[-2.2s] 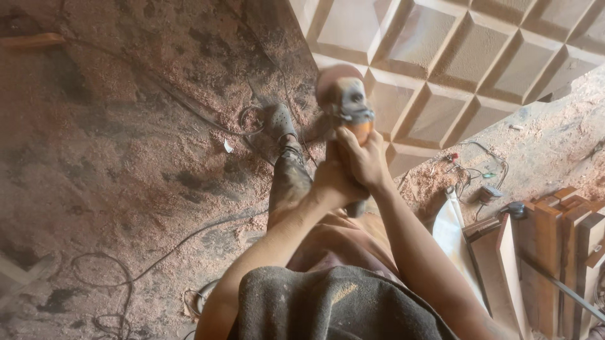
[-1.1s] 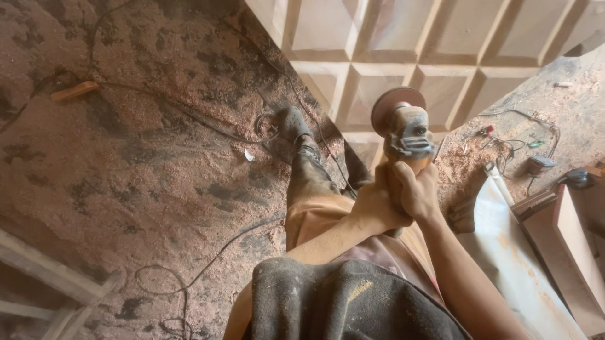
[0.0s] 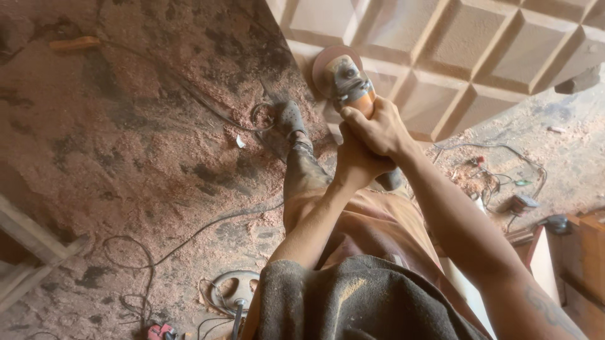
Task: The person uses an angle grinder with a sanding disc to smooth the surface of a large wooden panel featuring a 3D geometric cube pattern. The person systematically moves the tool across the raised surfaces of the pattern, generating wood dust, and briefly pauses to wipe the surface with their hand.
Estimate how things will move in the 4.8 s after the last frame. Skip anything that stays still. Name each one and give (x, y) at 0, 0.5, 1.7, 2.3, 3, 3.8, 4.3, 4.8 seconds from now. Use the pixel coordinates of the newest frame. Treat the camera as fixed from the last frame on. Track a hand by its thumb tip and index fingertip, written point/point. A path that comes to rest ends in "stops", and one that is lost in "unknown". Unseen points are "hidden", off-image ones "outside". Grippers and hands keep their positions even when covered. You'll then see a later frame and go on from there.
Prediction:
orange and grey angle grinder with sanding disc: (355, 99) (344, 104) (371, 137) (386, 123) (362, 115) (391, 116) (363, 140) (409, 116)
left hand: (397, 158)/(366, 118) (368, 162)/(345, 124) (415, 172)/(396, 155) (405, 179)/(383, 139) (374, 185)/(367, 139) (393, 183)/(385, 138) (395, 198)/(377, 158) (430, 171)/(410, 131)
right hand: (346, 110)/(350, 106) (331, 109)/(336, 109) (371, 151)/(375, 139) (378, 126)/(378, 125) (355, 120)/(359, 114) (384, 118)/(385, 118) (357, 147)/(363, 135) (403, 123)/(401, 117)

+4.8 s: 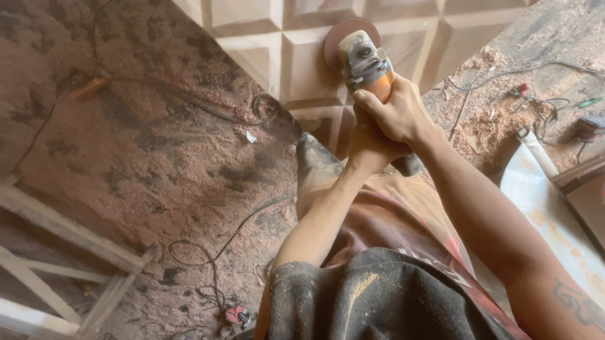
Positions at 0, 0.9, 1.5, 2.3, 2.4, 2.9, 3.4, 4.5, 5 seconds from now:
orange and grey angle grinder with sanding disc: (374, 83) (357, 121) (365, 103) (386, 107) (373, 139) (299, 165) (309, 176) (307, 151) (307, 153)
left hand: (416, 137)/(385, 98) (416, 155)/(380, 121) (430, 141)/(388, 105) (391, 177)/(373, 133) (363, 198)/(354, 146) (291, 219)/(292, 181) (283, 222)/(290, 172) (288, 206)/(301, 158) (285, 212)/(296, 159)
right hand: (360, 96)/(365, 87) (350, 138)/(358, 116) (359, 120)/(366, 104) (371, 116)/(371, 111) (360, 145)/(356, 137) (284, 171)/(293, 166) (296, 170)/(301, 166) (295, 150)/(303, 149) (293, 154)/(303, 152)

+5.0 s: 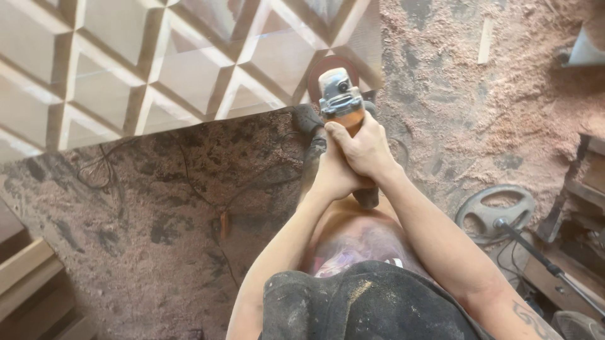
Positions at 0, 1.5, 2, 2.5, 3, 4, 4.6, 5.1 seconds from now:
orange and grey angle grinder with sanding disc: (346, 114) (371, 130) (363, 134) (476, 112) outside outside (428, 2) (413, 27)
left hand: (381, 174)/(345, 128) (401, 184)/(368, 141) (395, 185)/(378, 154) (460, 178)/(441, 117) (558, 7)/outside outside (509, 19)/(470, 28) (503, 35)/(457, 39)
right hand: (335, 128)/(345, 117) (355, 138)/(363, 124) (352, 145)/(365, 132) (466, 123)/(460, 100) outside (439, 4)/outside (421, 26)/(424, 30) (416, 46)/(416, 40)

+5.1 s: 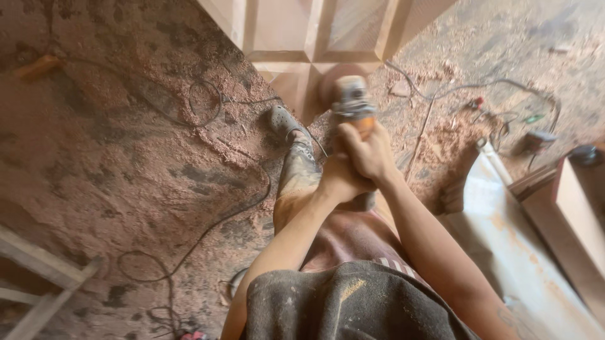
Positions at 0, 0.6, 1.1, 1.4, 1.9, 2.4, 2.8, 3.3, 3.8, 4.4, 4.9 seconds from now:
orange and grey angle grinder with sanding disc: (356, 119) (342, 126) (357, 119) (370, 113) (369, 125) (346, 129) (428, 105) (363, 69) (396, 57) (387, 41) (404, 32)
left hand: (380, 179)/(363, 155) (384, 172)/(362, 143) (388, 174)/(368, 145) (392, 173)/(377, 151) (399, 179)/(382, 151) (391, 173)/(374, 143) (424, 177)/(400, 140) (424, 111)/(391, 87) (443, 108)/(415, 77) (427, 87)/(401, 75) (427, 104)/(403, 85)
right hand: (347, 128)/(350, 127) (338, 137)/(349, 127) (348, 128)/(357, 121) (361, 120)/(366, 112) (362, 134)/(366, 127) (342, 140)/(353, 130) (420, 110)/(411, 117) (362, 83)/(364, 83) (392, 64)/(388, 64) (378, 47)/(377, 54) (390, 34)/(386, 47)

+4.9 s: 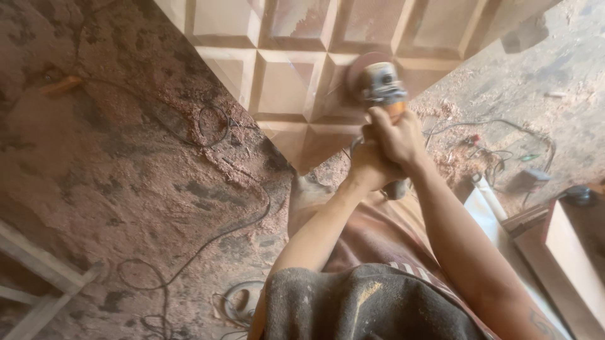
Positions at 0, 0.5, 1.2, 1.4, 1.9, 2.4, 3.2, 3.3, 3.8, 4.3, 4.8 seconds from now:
orange and grey angle grinder with sanding disc: (389, 103) (385, 101) (376, 127) (378, 132) (361, 125) (361, 126) (409, 104) (413, 100) (409, 105) (401, 100) (382, 98)
left hand: (408, 165)/(388, 143) (401, 166)/(384, 143) (414, 175)/(393, 140) (416, 176)/(398, 139) (382, 167)/(384, 142) (378, 165)/(383, 146) (435, 147)/(420, 122) (438, 146)/(421, 121) (442, 156)/(422, 128) (429, 166)/(410, 139) (405, 160)/(383, 128)
right hand: (374, 109)/(372, 115) (371, 108)/(369, 116) (368, 136)/(375, 114) (368, 141)/(374, 130) (361, 143)/(375, 140) (364, 147)/(374, 143) (397, 113)/(397, 114) (401, 113)/(401, 119) (400, 116)/(399, 108) (400, 112)/(398, 104) (373, 107)/(377, 102)

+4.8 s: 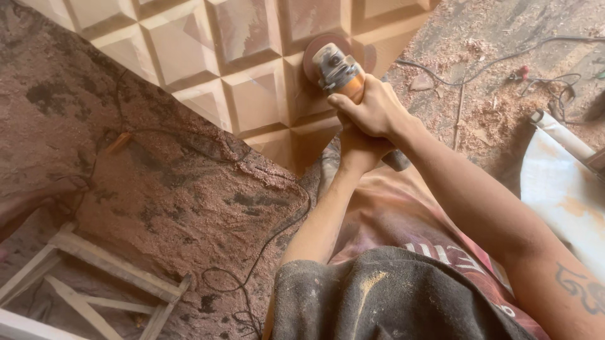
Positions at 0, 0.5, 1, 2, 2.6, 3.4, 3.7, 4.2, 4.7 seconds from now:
orange and grey angle grinder with sanding disc: (348, 84) (356, 95) (370, 86) (333, 96) (343, 112) (410, 97) (428, 75) (421, 76) (403, 76)
left hand: (395, 138)/(366, 111) (403, 146)/(374, 118) (419, 134)/(391, 108) (389, 136)/(362, 107) (408, 141)/(379, 114) (462, 143)/(436, 113) (459, 139)/(444, 127) (448, 140)/(430, 117) (441, 134)/(424, 109)
right hand: (331, 101)/(342, 91) (340, 111)/(347, 100) (358, 104)/(363, 93) (318, 114)/(327, 100) (338, 129)/(352, 112) (402, 113)/(404, 99) (415, 88)/(413, 85) (402, 85)/(404, 85) (394, 88)/(396, 80)

